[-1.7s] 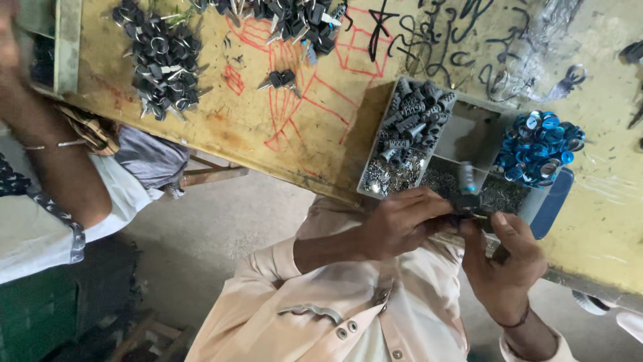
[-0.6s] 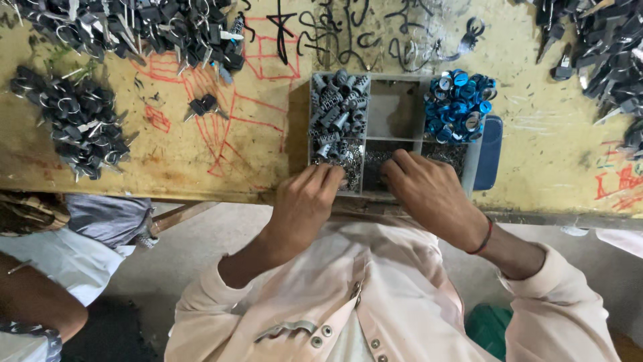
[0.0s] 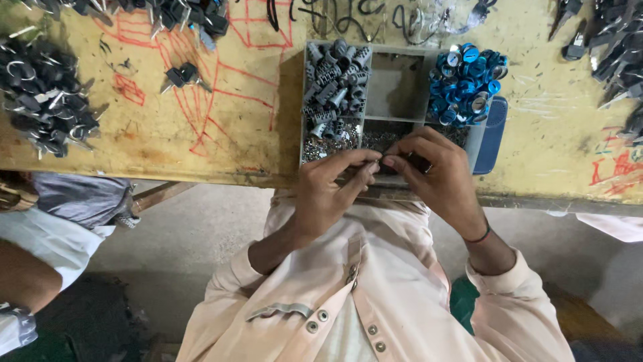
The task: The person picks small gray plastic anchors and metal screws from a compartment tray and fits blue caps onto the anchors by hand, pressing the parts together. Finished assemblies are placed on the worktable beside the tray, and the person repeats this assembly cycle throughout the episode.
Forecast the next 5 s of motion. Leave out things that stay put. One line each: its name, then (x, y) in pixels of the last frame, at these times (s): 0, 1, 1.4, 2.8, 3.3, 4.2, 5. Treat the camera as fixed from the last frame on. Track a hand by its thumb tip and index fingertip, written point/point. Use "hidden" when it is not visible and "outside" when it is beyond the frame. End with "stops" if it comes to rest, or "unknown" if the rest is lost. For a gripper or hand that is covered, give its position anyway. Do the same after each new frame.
left hand: (371, 167)/(375, 156) (380, 177)/(384, 166) (383, 178)/(390, 168) (382, 186)/(386, 180) (380, 176)/(384, 173) (390, 186)/(393, 181) (386, 191)/(390, 184)
right hand: (390, 161)/(392, 151) (401, 169)/(393, 168) (401, 173)/(398, 170) (395, 185)/(395, 161) (438, 172)/(445, 169) (406, 192)/(411, 187) (401, 197)/(410, 188)

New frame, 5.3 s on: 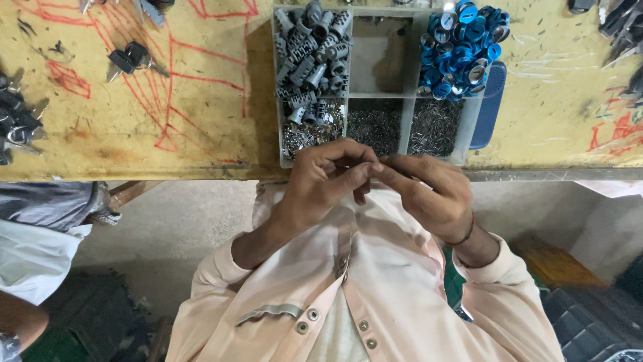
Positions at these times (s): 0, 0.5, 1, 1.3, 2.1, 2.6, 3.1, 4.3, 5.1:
gray slotted cylinder: hidden hidden (403, 106) (390, 167) (376, 177) (375, 157) hidden (355, 155) (434, 132)
blue metal cap: hidden hidden hidden hidden hidden hidden hidden (361, 157) (376, 173)
left hand: (370, 168)/(376, 167) (364, 183)/(369, 172) (365, 191)/(372, 183) (367, 179)/(370, 175) (368, 182)/(359, 180) (370, 169)/(368, 157) (382, 180)/(386, 167) (363, 162)/(367, 144) (373, 181)/(382, 157)
right hand: (391, 176)/(382, 170) (387, 181)/(383, 165) (401, 110)/(390, 85) (388, 173)/(383, 150) (395, 178)/(374, 163) (389, 173)/(380, 147) (437, 104)/(453, 100) (565, 27)/(581, 20) (393, 177)/(387, 157)

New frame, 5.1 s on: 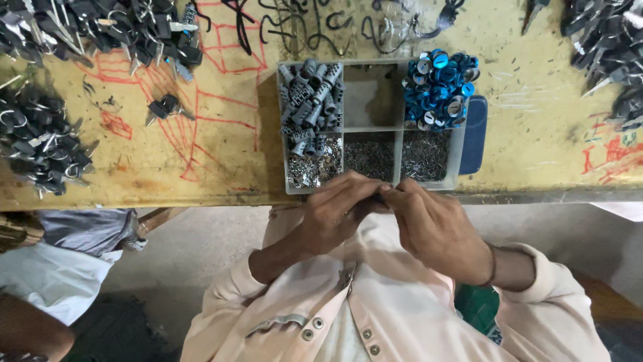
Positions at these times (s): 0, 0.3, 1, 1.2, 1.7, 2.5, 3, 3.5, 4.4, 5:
gray slotted cylinder: (430, 160) (463, 149) outside outside outside hidden hidden hidden hidden hidden
blue metal cap: (378, 198) (468, 157) outside outside outside hidden hidden hidden hidden hidden
left hand: (375, 206)/(382, 184) (329, 187)/(328, 176) (347, 175)/(344, 169) (354, 171)/(355, 164) (360, 164)/(369, 153) (377, 175)/(384, 166) (372, 182)/(378, 171) (369, 181)/(372, 175) (381, 193)/(379, 186) (380, 197)/(383, 192)
right hand: (393, 202)/(385, 183) (425, 154)/(422, 134) (375, 166)/(381, 154) (376, 166)/(382, 154) (387, 162)/(384, 152) (395, 179)/(396, 175) (389, 185)/(391, 175) (418, 175)/(427, 166) (435, 160)/(433, 153) (392, 206)/(397, 201)

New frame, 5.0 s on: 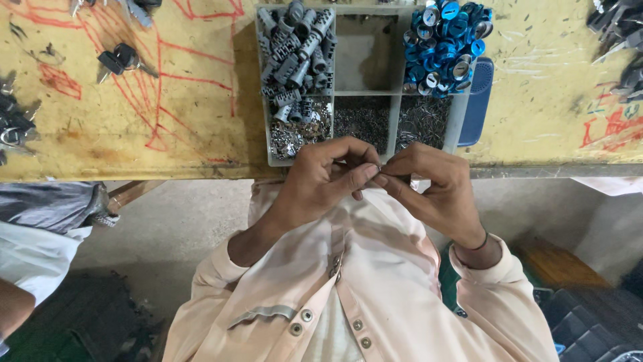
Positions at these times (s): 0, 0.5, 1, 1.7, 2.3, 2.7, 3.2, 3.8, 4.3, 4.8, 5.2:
gray slotted cylinder: hidden hidden hidden (335, 134) (372, 170) (369, 168) (374, 164) (376, 164) (361, 156) (346, 148) (356, 161)
blue metal cap: hidden hidden hidden hidden hidden hidden hidden (449, 111) (399, 129) (353, 146) (362, 163)
left hand: (370, 171)/(374, 165) (369, 167)/(373, 162) (370, 170)/(371, 165) (346, 205)/(349, 202) (362, 173)/(362, 171) (365, 169)/(356, 168) (371, 177)/(370, 160) (366, 181)/(377, 168) (362, 186)/(376, 162) (352, 153)/(353, 134) (353, 170)/(360, 151)
right hand: (382, 180)/(388, 174) (379, 177)/(386, 172) (378, 176)/(392, 164) (320, 123)/(324, 108) (380, 171)/(377, 155) (398, 171)/(375, 157) (377, 170)/(382, 142) (442, 120)/(446, 113) (376, 176)/(387, 160) (636, 9)/outside (587, 86)/(602, 68)

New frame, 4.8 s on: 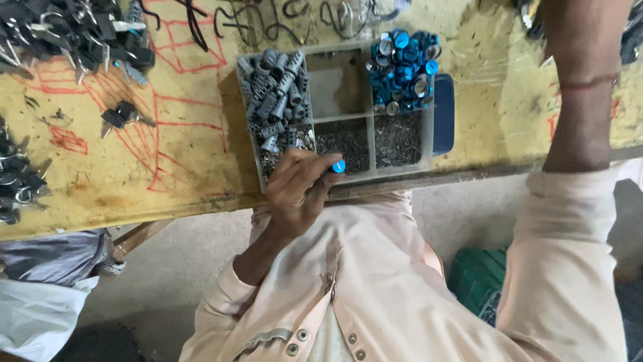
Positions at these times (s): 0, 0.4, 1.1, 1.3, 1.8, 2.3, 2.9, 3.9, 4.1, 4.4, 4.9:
gray slotted cylinder: (333, 168) (343, 179) (359, 191) (360, 189) (352, 185) (357, 210) (547, 83) (490, 89) stops
blue metal cap: (339, 166) (350, 180) (365, 192) (367, 189) (358, 185) (366, 211) (543, 95) (492, 100) stops
black-headed keys on ring: hidden (516, 84) (509, 81) (541, 92) hidden hidden (532, 109) (494, 115) stops
left hand: (341, 173)/(338, 155) (344, 188)/(347, 170) (356, 203)/(360, 184) (360, 199)/(363, 180) (346, 192)/(354, 170) (364, 215)/(363, 197) (332, 182)/(326, 156) (308, 160)/(299, 154) (307, 164)/(302, 152) (308, 167)/(304, 159) (351, 174)/(352, 164)
right hand: (578, 16)/(572, 2) (547, 86)/(557, 69) (512, 99)/(512, 87) (542, 92)/(555, 89) (391, 181)/(375, 165) (395, 209)/(374, 180) (481, 131)/(499, 90) (356, 145)/(357, 138) (359, 145)/(358, 138) (360, 146)/(362, 139) (371, 170)/(365, 171)

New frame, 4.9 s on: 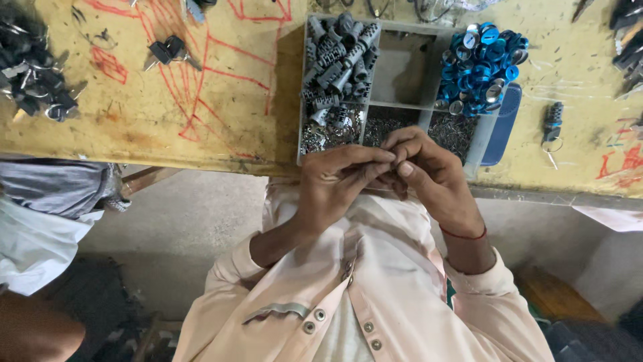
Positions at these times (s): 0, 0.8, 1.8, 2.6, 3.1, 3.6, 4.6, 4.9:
gray slotted cylinder: hidden hidden hidden hidden (381, 155) (381, 160) (381, 171) (381, 172)
left hand: (382, 166)/(386, 156) (380, 174)/(383, 167) (386, 184)/(388, 179) (380, 193)/(386, 185) (363, 208)/(366, 202) (375, 211)/(376, 204) (366, 176)/(364, 176) (369, 178)/(363, 177)
right hand: (403, 166)/(396, 166) (395, 171)/(403, 153) (400, 189)/(406, 181) (395, 193)/(393, 185) (358, 132)/(360, 120) (355, 160)/(349, 129) (388, 166)/(380, 153) (393, 171)/(380, 158)

